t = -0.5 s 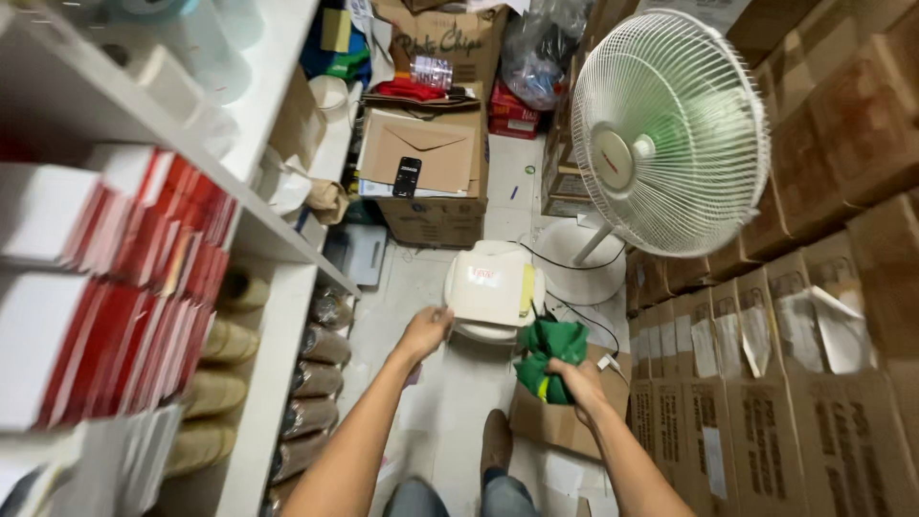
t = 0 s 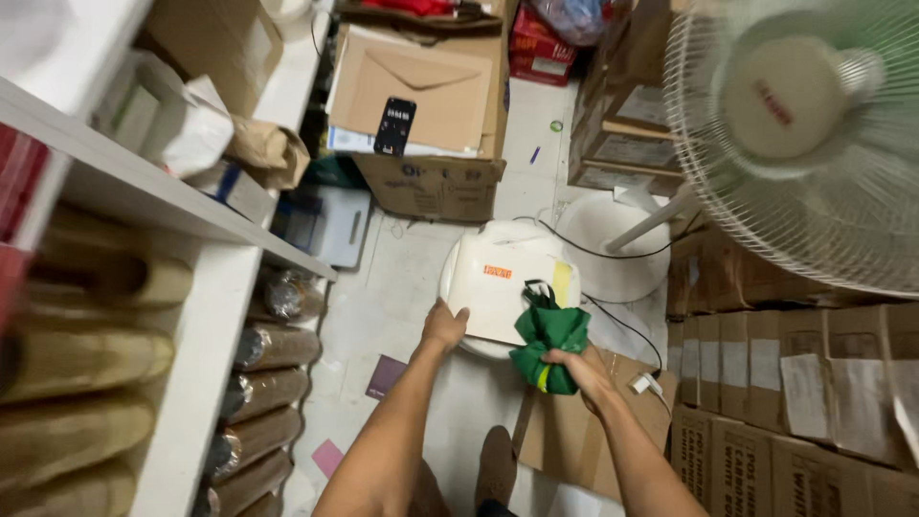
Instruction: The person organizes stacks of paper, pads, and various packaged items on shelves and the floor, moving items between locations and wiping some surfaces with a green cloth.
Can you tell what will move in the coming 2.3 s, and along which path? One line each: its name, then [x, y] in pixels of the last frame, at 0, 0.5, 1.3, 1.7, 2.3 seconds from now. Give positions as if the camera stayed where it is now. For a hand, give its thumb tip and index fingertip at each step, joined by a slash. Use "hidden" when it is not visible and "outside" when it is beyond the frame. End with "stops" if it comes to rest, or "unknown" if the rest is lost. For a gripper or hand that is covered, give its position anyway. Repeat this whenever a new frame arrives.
green cloth: [550, 345] [540, 334] [551, 296] [449, 162] hidden
cream paper pad stack with orange IFAAF label: [501, 290] [503, 286] [489, 296] [315, 239] hidden
left hand: [470, 311]/[442, 303] [478, 281]/[457, 289] [489, 306]/[474, 284] [338, 304]/[287, 271] unknown
right hand: [536, 368]/[559, 344] [527, 365]/[545, 338] [527, 346]/[579, 304] [400, 293]/[421, 186] unknown

